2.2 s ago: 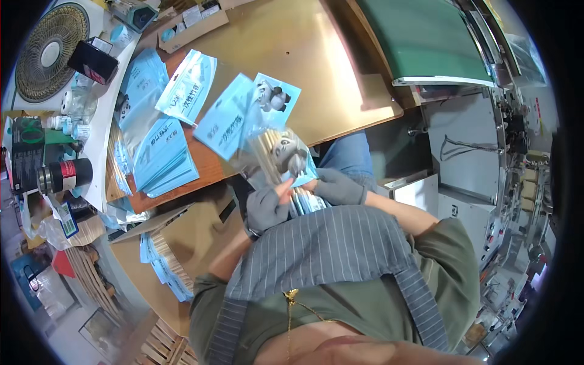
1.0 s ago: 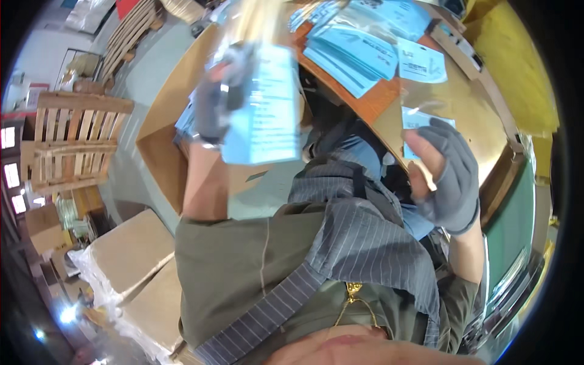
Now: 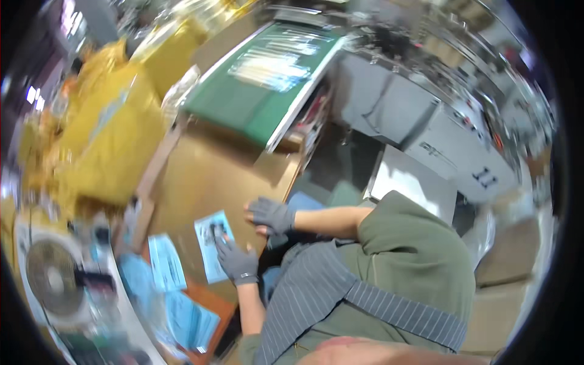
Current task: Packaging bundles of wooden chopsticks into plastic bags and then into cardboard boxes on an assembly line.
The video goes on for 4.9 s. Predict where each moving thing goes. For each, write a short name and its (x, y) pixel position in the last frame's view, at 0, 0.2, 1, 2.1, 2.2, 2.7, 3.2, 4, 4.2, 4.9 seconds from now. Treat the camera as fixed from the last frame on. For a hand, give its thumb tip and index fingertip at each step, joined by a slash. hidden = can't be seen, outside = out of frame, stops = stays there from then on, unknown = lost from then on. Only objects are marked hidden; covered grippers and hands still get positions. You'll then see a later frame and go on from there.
blue and clear panda bag: (193, 255) (184, 254) (171, 268) stops
bundle of wrapped chopsticks: (267, 70) (267, 70) (267, 70) (223, 161) (221, 164) (199, 195) stops
left hand: (241, 247)/(221, 239) (229, 247)/(221, 241) (217, 272)/(201, 263) (213, 220)/(197, 221) (213, 220)/(198, 221) (203, 208)/(190, 208) (198, 209)/(185, 211) stops
right hand: (261, 231)/(250, 218) (257, 231)/(246, 217) (257, 231)/(246, 217) (223, 197)/(216, 170) (211, 174)/(218, 145) (205, 177)/(206, 176) (254, 216)/(250, 200) stops

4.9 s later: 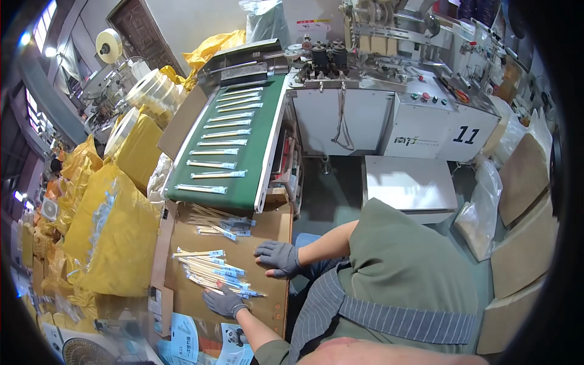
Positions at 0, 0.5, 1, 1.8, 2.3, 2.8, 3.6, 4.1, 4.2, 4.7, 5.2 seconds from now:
bundle of wrapped chopsticks: (214, 273) (213, 271) (213, 271) (214, 271) (213, 272) (214, 275) (213, 256) (230, 275) (231, 273) (216, 279) (295, 291)
left hand: (216, 284)/(204, 291) (217, 282)/(205, 289) (217, 283)/(206, 290) (219, 283)/(205, 290) (220, 283)/(206, 290) (223, 289)/(205, 295) (219, 273)/(212, 281) (202, 273)/(211, 272) (204, 274)/(210, 276) (231, 285)/(205, 281) (282, 320)/(260, 319)
right hand: (269, 274)/(259, 261) (269, 272)/(260, 260) (269, 273)/(260, 260) (270, 272)/(260, 261) (270, 272)/(261, 261) (237, 193)/(228, 176) (200, 241)/(195, 222) (204, 274)/(214, 272) (204, 273)/(210, 277) (220, 296)/(189, 276) (246, 301)/(250, 306)

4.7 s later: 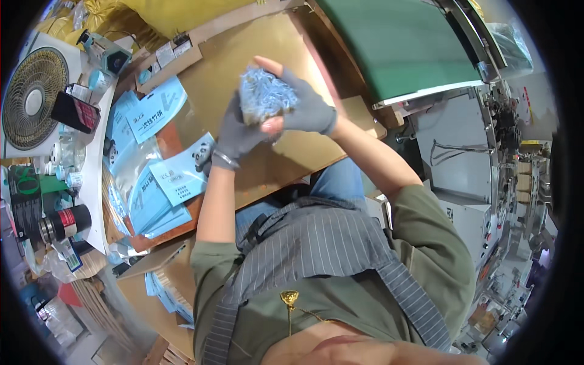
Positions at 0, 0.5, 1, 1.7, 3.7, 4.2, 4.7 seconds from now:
blue and clear panda bag: (169, 142) (169, 142) (199, 137) (241, 154) (172, 285) hidden hidden
bundle of wrapped chopsticks: (266, 96) (302, 197) (295, 201) (293, 201) (175, 282) hidden hidden
left hand: (279, 122)/(259, 88) (265, 197)/(249, 172) (234, 155)/(225, 164) (269, 208)/(264, 203) (166, 286)/(160, 289) (234, 103)/(212, 95) unknown
right hand: (264, 123)/(258, 67) (275, 155)/(268, 161) (262, 161)/(242, 157) (292, 175)/(280, 183) (277, 153)/(272, 136) (271, 163)/(269, 143) (273, 163)/(272, 143)

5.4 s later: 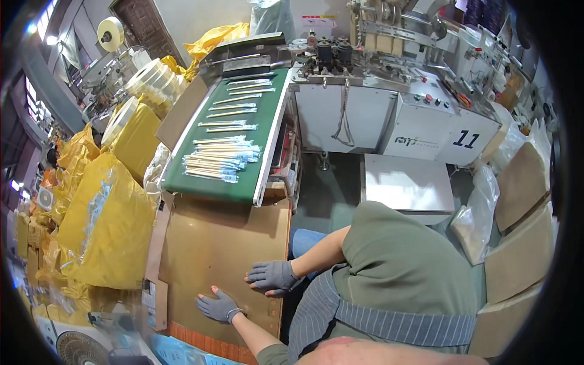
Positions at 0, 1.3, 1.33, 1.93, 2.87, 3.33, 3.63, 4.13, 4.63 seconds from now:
bundle of wrapped chopsticks: (221, 159) (221, 159) (221, 159) (204, 269) (211, 275) stops
right hand: (270, 294)/(254, 286) (245, 280)/(230, 265) (234, 272)/(220, 253) (202, 262)/(204, 249) (262, 265)/(251, 249) stops

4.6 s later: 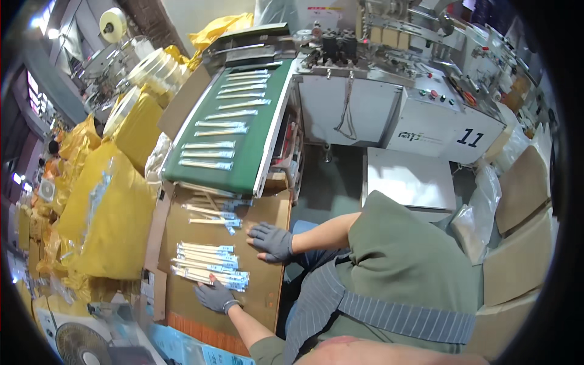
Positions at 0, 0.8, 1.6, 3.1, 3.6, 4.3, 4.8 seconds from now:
bundle of wrapped chopsticks: (209, 266) (210, 266) (209, 266) (206, 241) (177, 273) (262, 328) (263, 340)
stack of blue plastic bags: (187, 349) (187, 349) (187, 349) (187, 349) (187, 349) (187, 349) outside
left hand: (210, 276)/(198, 283) (210, 276)/(198, 284) (210, 277)/(198, 284) (195, 254)/(203, 252) (188, 262)/(190, 263) (261, 314)/(259, 303) outside

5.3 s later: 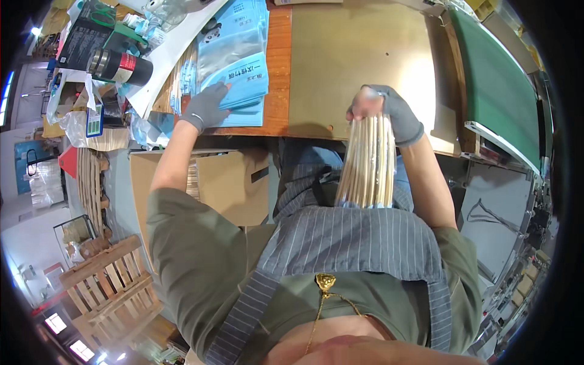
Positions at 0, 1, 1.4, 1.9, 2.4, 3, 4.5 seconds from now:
bundle of wrapped chopsticks: (369, 155) (359, 149) (358, 147) (355, 148) (356, 150) (358, 147) (369, 153)
stack of blue plastic bags: (233, 53) (232, 61) (234, 57) (233, 58) (231, 60) (235, 57) (221, 43)
left hand: (227, 113)/(227, 83) (228, 105)/(227, 81) (230, 114)/(231, 81) (228, 109)/(230, 82) (215, 79)/(213, 68) (244, 107)/(249, 73) (194, 56)/(190, 41)
right hand: (367, 103)/(361, 109) (357, 99)/(352, 106) (358, 99)/(356, 106) (355, 96)/(353, 107) (355, 99)/(354, 109) (355, 98)/(350, 108) (374, 99)/(366, 109)

